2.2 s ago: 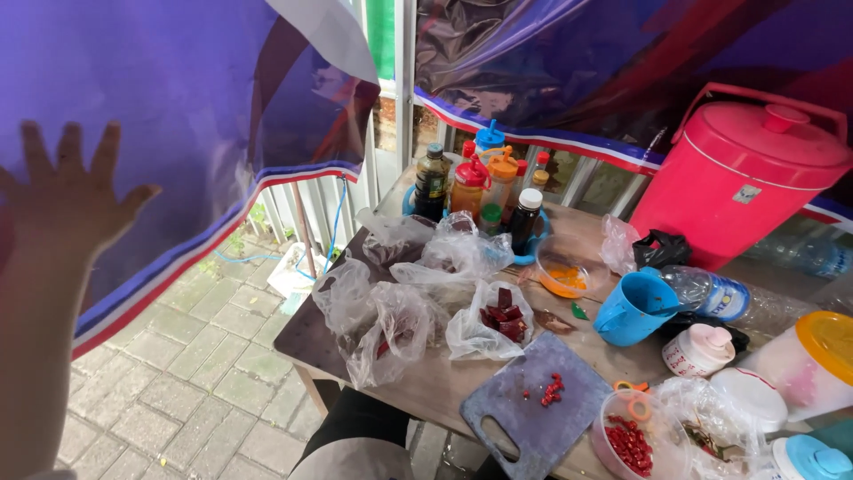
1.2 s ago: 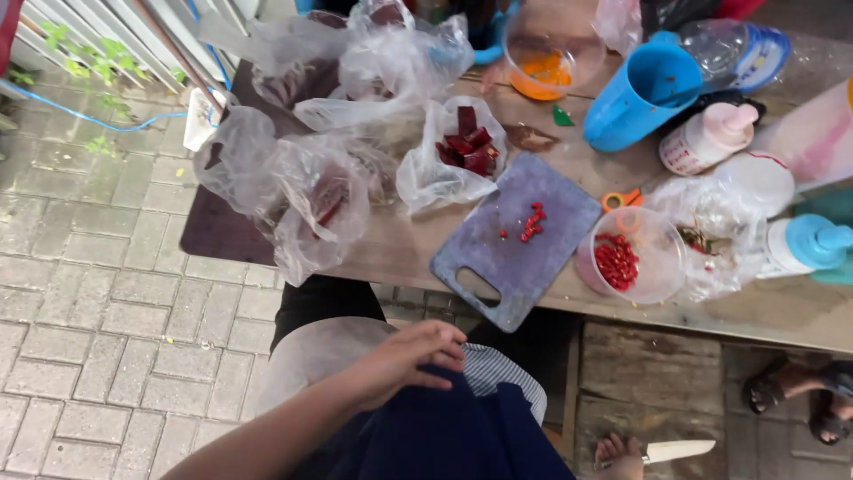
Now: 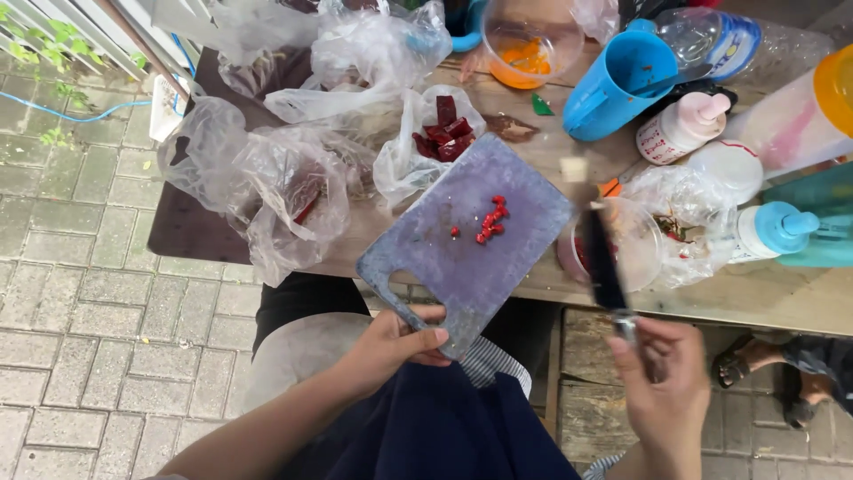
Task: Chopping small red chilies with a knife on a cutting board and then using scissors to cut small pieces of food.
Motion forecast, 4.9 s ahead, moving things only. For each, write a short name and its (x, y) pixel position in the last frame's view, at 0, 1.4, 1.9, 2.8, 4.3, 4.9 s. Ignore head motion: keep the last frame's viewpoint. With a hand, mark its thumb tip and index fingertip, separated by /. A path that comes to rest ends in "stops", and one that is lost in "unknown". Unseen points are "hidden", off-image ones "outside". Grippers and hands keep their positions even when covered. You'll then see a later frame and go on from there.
purple cutting board: (467, 243) (519, 256) (511, 256) (491, 229) (503, 215) (503, 215)
steel kitchen knife: (613, 287) (605, 279) (647, 277) (715, 245) (516, 179) (515, 191)
clear round tub of chopped chilies: (616, 245) (616, 245) (616, 245) (616, 245) (393, 207) (394, 212)
small pile of chopped red chili: (492, 220) (617, 241) hidden hidden hidden hidden
left hand: (446, 334)/(455, 314) (498, 349)/(494, 323) (491, 349)/(487, 322) (496, 299)/(490, 286) (393, 290)/(386, 245) (344, 308)/(354, 308)
right hand: (624, 343)/(650, 325) (623, 332)/(635, 312) (658, 331)/(671, 318) (656, 293)/(664, 294) (497, 244)/(506, 229) (514, 234)/(532, 204)

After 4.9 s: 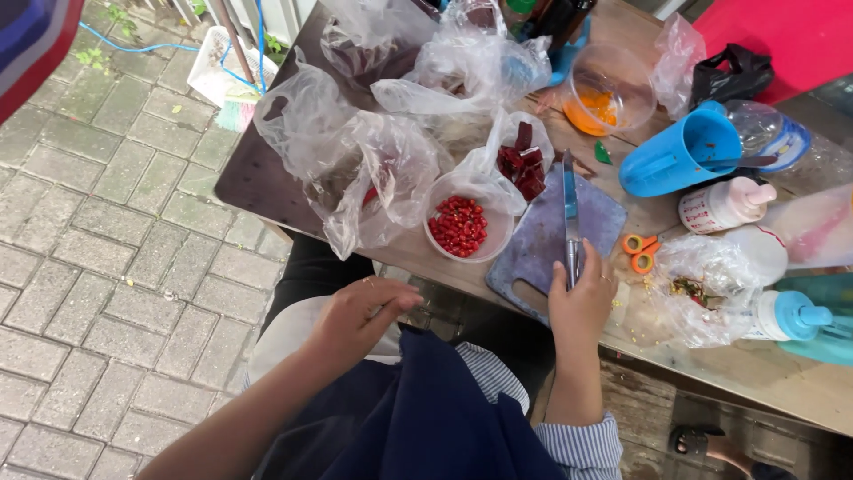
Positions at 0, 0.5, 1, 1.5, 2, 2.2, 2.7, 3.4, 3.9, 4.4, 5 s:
clear plastic bag of fresh red chilies: (376, 184) (376, 184) (376, 184) (376, 184) (376, 184) (376, 184) (384, 182) (374, 207) (360, 210) stops
translucent plastic bag of pale garlic: (304, 123) (304, 123) (304, 123) (304, 123) (304, 123) (304, 123) (304, 123) (304, 123) (328, 118) (322, 109) (320, 102)
left hand: (408, 298)/(413, 300) (276, 265)/(281, 277) (350, 264)/(320, 245) (373, 296)/(377, 279) (358, 271)/(373, 260) (385, 223)/(374, 170) (381, 221)/(380, 204) (385, 231)/(379, 215) (335, 147)/(348, 122) (295, 99)/(304, 85) (303, 90)/(314, 75)
right hand: (559, 266)/(584, 242) (508, 348)/(514, 332) (519, 304)/(544, 299) (516, 311)/(542, 306) (480, 334)/(487, 313) (461, 333)/(467, 312) (442, 327)/(445, 306) (457, 308)/(466, 300) (470, 315)/(473, 302) stops

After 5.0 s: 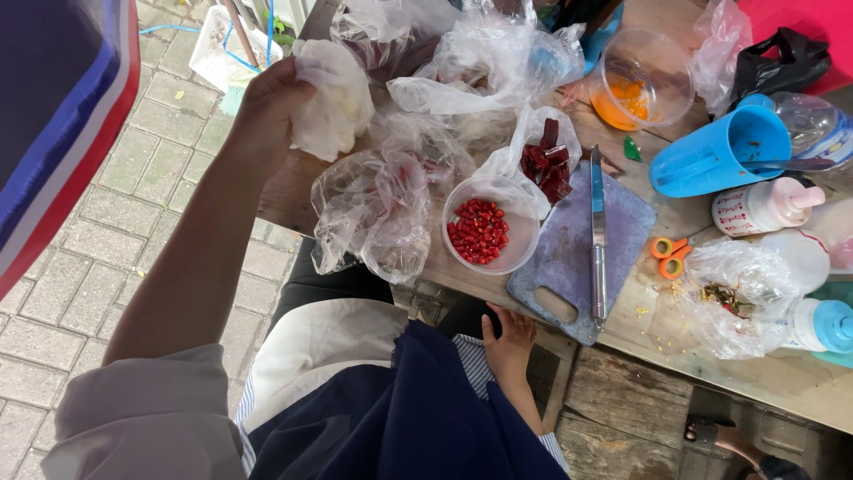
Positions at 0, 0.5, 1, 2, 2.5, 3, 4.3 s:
translucent plastic bag of pale garlic: (329, 100) (347, 95) (354, 97) (339, 81) (359, 89) (367, 102) (326, 59)
left hand: (311, 87)/(322, 70) (341, 124)/(350, 93) (341, 133)/(357, 107) (327, 54)/(327, 43) (350, 90)/(349, 57) (344, 112)/(364, 85) (423, 93)/(459, 49)

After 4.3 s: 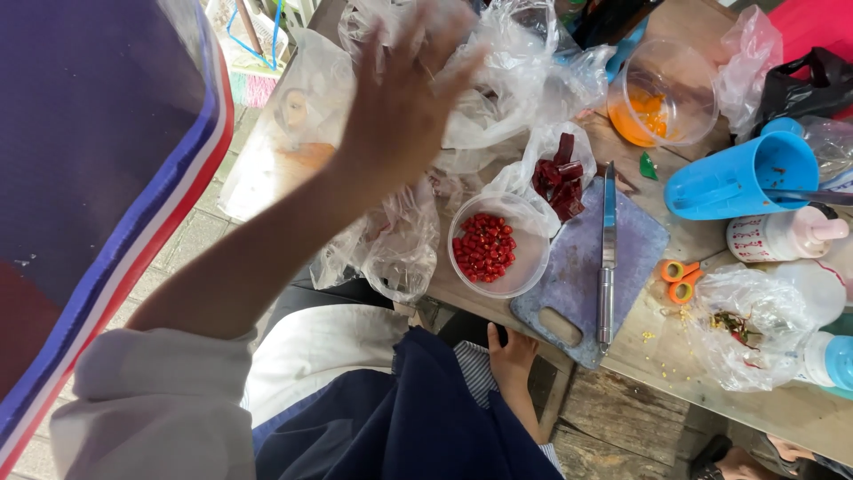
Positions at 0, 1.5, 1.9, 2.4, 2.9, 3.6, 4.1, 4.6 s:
clear plastic bag of red onion: (500, 80) (495, 93) (495, 90) (496, 82) (513, 62) (522, 104) (524, 98) (558, 105)
clear plastic bag of dried chilies: (380, 29) (380, 29) (449, 36) (406, 23) stops
left hand: (437, 103)/(479, 60) (381, 119)/(404, 98) (388, 52)/(415, 41) (453, 125)/(455, 28) (557, 114)/(581, 53) (485, 190)/(487, 191) (488, 173)/(479, 165) (518, 193)/(506, 112)
right hand: (490, 326)/(498, 327) (492, 327)/(508, 310) (493, 326)/(512, 309) (492, 324)/(515, 305) (491, 324)/(514, 304) (613, 353)/(586, 327) (562, 130)/(582, 129) (553, 173)/(597, 44)

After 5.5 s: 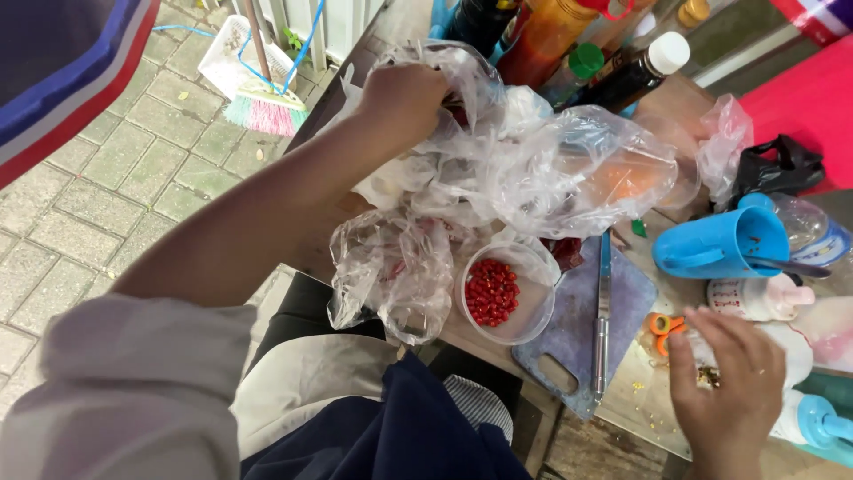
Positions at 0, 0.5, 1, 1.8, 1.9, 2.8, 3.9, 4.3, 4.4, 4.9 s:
steel kitchen knife: (604, 313) (604, 313) (604, 313) (604, 313) (604, 313) (606, 309) (663, 351) (632, 380) (632, 379) (628, 386)
clear plastic bag of dried chilies: (446, 87) (454, 77) (455, 74) (476, 71) (471, 79) (449, 105) stops
large dark red dried chili: hidden hidden hidden (437, 48) (425, 58) (412, 150) (601, 358) (597, 321) stops
left hand: (418, 99)/(436, 107) (435, 82)/(444, 66) (419, 90)/(430, 85) (426, 64)/(424, 35) (424, 88)/(418, 59) (415, 158)/(424, 128) (581, 365)/(612, 358) (577, 328)/(589, 316) (583, 325)/(602, 309) (594, 317)/(602, 313)
right hand: (679, 331)/(690, 313) (652, 392)/(660, 378) (647, 391)/(653, 377) (643, 390)/(648, 375) (639, 385)/(644, 371) (592, 375)/(610, 358) (649, 403)/(643, 398) (631, 435)/(626, 422) (632, 436)/(628, 422) (632, 444)/(628, 428)

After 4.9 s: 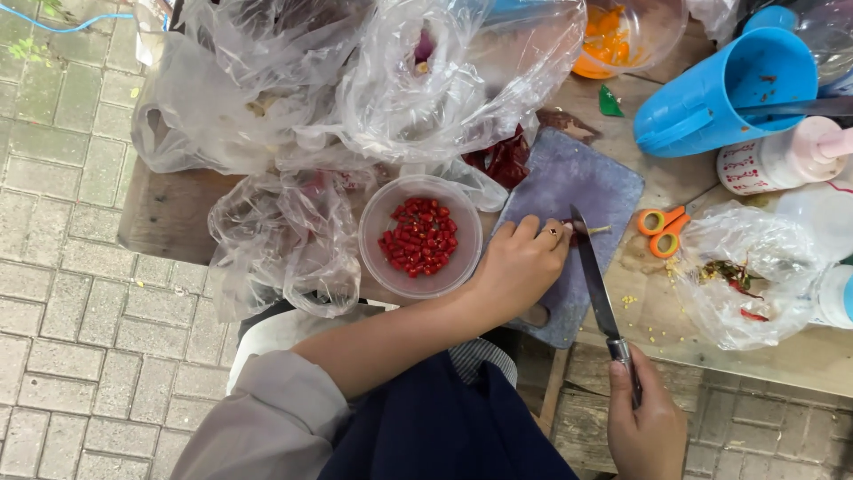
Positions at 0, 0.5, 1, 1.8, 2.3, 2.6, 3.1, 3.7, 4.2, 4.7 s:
steel kitchen knife: (602, 307) (598, 317) (595, 310) (572, 234) (586, 296) (577, 257) (580, 267) (583, 211) (635, 290) (622, 247)
large dark red dried chili: (560, 233) (564, 232) (565, 230) (557, 220) (561, 222) (561, 223) (557, 218) (553, 222) (542, 228) (563, 248)
left hand: (556, 234)/(564, 229) (557, 235)/(553, 249) (557, 234)/(556, 249) (556, 229)/(558, 228) (558, 224)/(557, 238) (558, 232)/(563, 230) (552, 233)/(560, 224) (552, 228)/(555, 230) (535, 232)/(544, 222) (559, 251)/(567, 247)
right hand: (619, 366)/(620, 346) (612, 372)/(622, 348) (606, 368)/(621, 339) (578, 289)/(595, 265) (589, 353)/(609, 335) (574, 315)/(595, 303) (578, 321)/(597, 330) (588, 261)/(591, 269) (624, 338)/(634, 337) (601, 307)/(628, 297)

